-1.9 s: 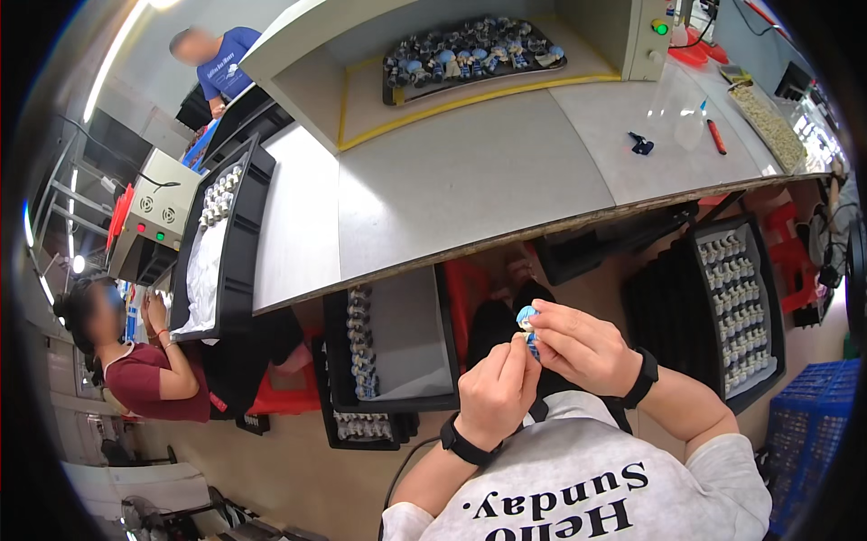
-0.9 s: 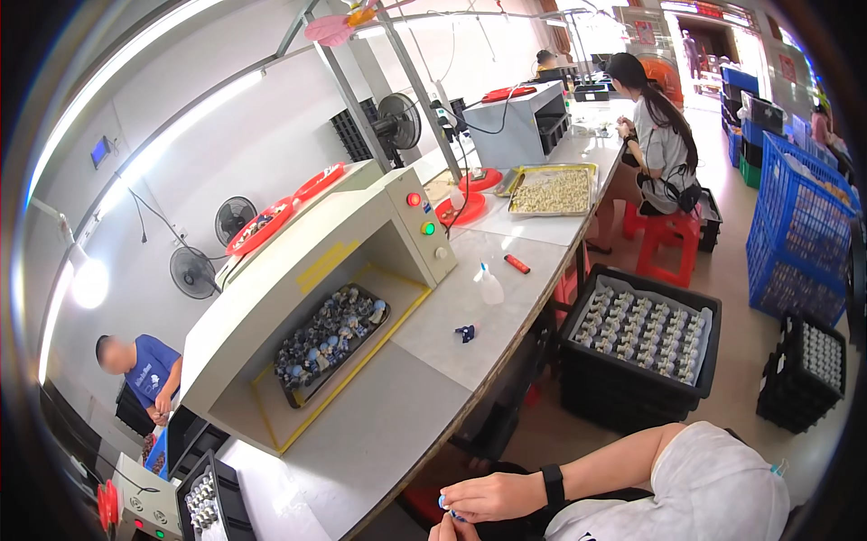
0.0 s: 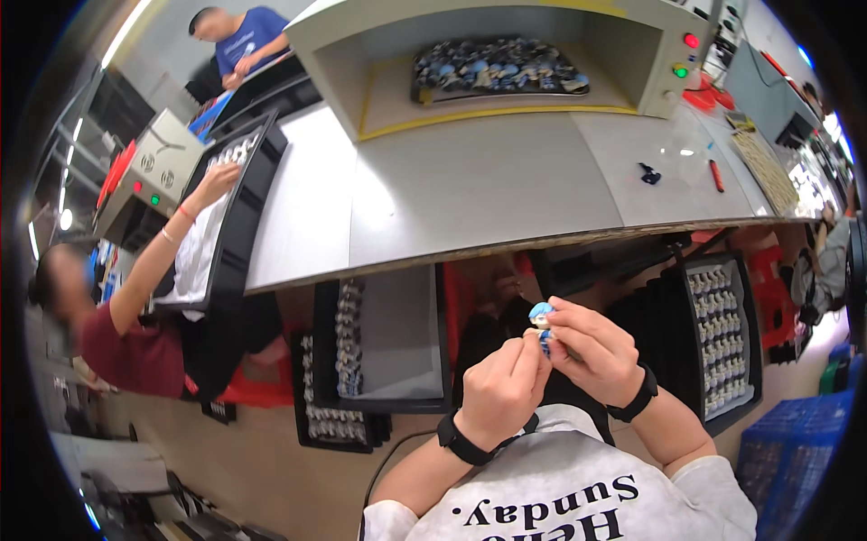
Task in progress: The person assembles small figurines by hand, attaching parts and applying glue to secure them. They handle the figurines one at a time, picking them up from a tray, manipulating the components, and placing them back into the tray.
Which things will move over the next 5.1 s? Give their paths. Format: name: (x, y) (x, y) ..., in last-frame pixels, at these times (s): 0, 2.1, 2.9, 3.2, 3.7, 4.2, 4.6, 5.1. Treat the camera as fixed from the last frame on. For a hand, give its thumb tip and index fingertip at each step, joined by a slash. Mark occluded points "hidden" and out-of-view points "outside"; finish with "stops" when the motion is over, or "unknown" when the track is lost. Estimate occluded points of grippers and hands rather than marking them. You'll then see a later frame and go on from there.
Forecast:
blue-haired figurine: (543, 326) (544, 323) (543, 327) (539, 338) (529, 348) stops
left hand: (537, 347)/(536, 332) (539, 344)/(539, 331) (537, 346)/(538, 333) (528, 342)/(536, 337) (520, 346)/(531, 351) stops

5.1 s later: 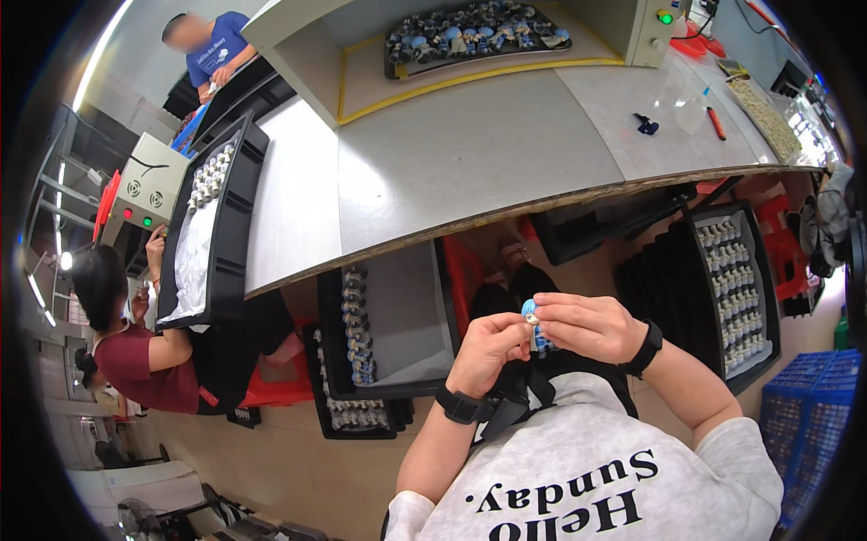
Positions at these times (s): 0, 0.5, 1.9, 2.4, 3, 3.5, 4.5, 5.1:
blue-haired figurine: (534, 325) (539, 323) (517, 296) (515, 293) (516, 291) (495, 300) hidden hidden
left hand: (527, 324)/(535, 325) (532, 324)/(539, 324) (511, 306)/(520, 289) (510, 305)/(519, 291) (508, 301)/(521, 290) (480, 289)/(483, 275) (358, 243)/(353, 245) (359, 243)/(355, 246)
right hand: (553, 336)/(549, 322) (554, 334)/(552, 320) (536, 318)/(537, 300) (535, 316)/(536, 298) (533, 311)/(533, 293) (513, 318)/(511, 298) (554, 178)/(555, 160) (551, 175)/(552, 158)

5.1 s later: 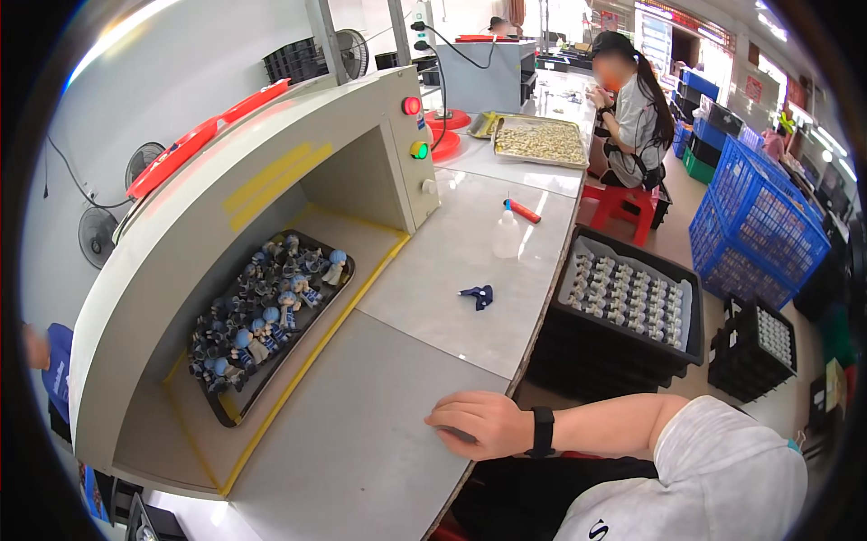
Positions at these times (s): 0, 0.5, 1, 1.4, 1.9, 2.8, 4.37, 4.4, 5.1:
blue-haired figurine: hidden hidden hidden hidden hidden hidden (469, 514) (475, 513) (524, 498)
left hand: outside outside outside outside (349, 508)/(316, 503) (386, 488)/(363, 486) (477, 523)/(433, 504) (482, 522)/(438, 505) (525, 510)/(517, 500)
right hand: (443, 430)/(433, 419) (439, 431)/(429, 423) (424, 428)/(416, 420) (410, 442)/(410, 431) (422, 435)/(421, 428) (353, 351)/(333, 338) (513, 508)/(504, 516) (516, 508)/(508, 514) (541, 503)/(520, 489)

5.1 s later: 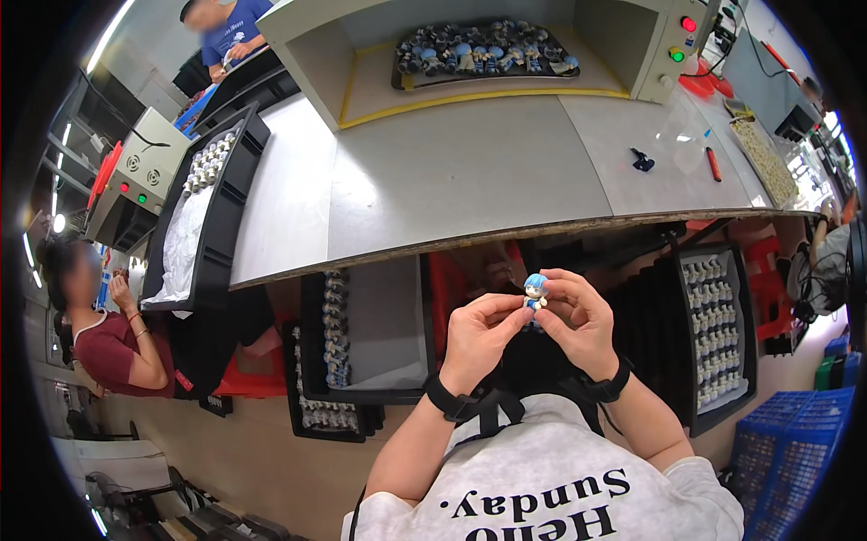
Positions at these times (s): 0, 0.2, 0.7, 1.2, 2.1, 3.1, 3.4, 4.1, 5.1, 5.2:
blue-haired figurine: (535, 298) (534, 304) (533, 314) (537, 312) (541, 321) (519, 301) (512, 297) (521, 308) stops
translucent glue bottle with blue nozzle: (692, 153) (692, 153) (692, 153) (692, 153) (692, 153) (692, 153) (696, 151) (582, 294) stops
left hand: (524, 309)/(527, 299) (523, 314)/(526, 308) (520, 318)/(519, 312) (524, 318)/(523, 313) (531, 330)/(530, 324) (507, 308)/(508, 303) (496, 305)/(502, 294) (505, 317)/(508, 311) (508, 323)/(507, 323) (508, 323)/(507, 323)
right hand: (540, 313)/(543, 283) (537, 320)/(542, 289) (533, 326)/(541, 300) (539, 324)/(547, 298) (545, 329)/(548, 302) (678, 155)/(700, 147) (685, 160)/(687, 151) (580, 316)/(570, 285) (586, 313)/(574, 289) (586, 313)/(574, 290)

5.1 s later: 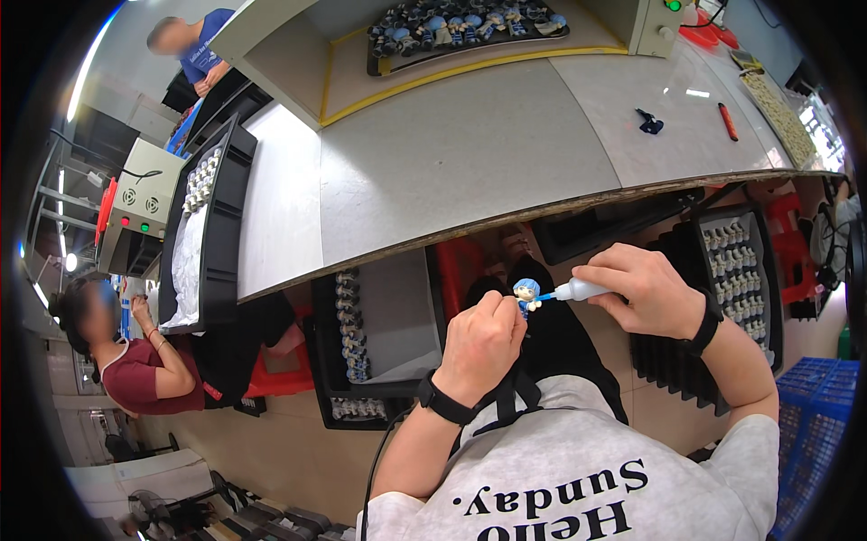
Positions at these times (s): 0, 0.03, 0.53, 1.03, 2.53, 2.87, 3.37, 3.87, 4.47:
blue-haired figurine: (526, 299) (526, 299) (525, 298) (525, 299) (534, 288) (542, 288) (545, 293) (547, 297) (550, 304)
translucent glue bottle with blue nozzle: (584, 288) (584, 288) (584, 293) (584, 297) (706, 113) stops
left hand: (514, 314)/(512, 314) (514, 314)/(512, 314) (515, 314)/(514, 317) (516, 314)/(513, 317) (515, 302)/(520, 293) (526, 301)/(528, 291) (533, 309)/(534, 299) (538, 315)/(538, 303) (548, 327)/(544, 308)
right hand: (598, 299)/(582, 275) (597, 299)/(582, 275) (602, 299)/(585, 279) (607, 304)/(586, 281) (686, 124)/(700, 108) (556, 309)/(566, 295) (555, 314)/(561, 299) (559, 314)/(564, 297) (561, 319)/(565, 301)

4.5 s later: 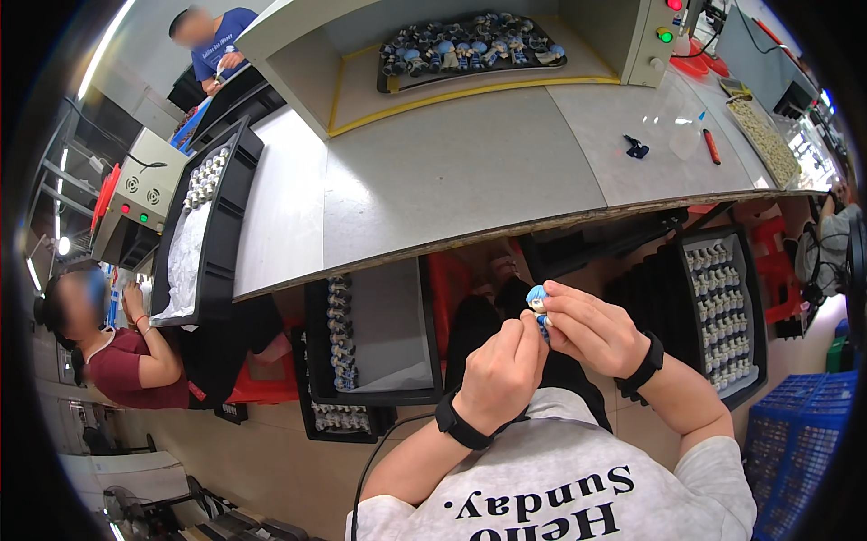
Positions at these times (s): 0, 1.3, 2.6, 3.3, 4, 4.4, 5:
blue-haired figurine: (539, 310) (539, 328) (540, 342) stops
left hand: (537, 332)/(533, 313) (528, 344)/(537, 332) (530, 336)/(519, 342) stops
right hand: (549, 323)/(553, 306) (552, 341)/(553, 323) (566, 348)/(553, 334) (555, 354)/(554, 343) stops

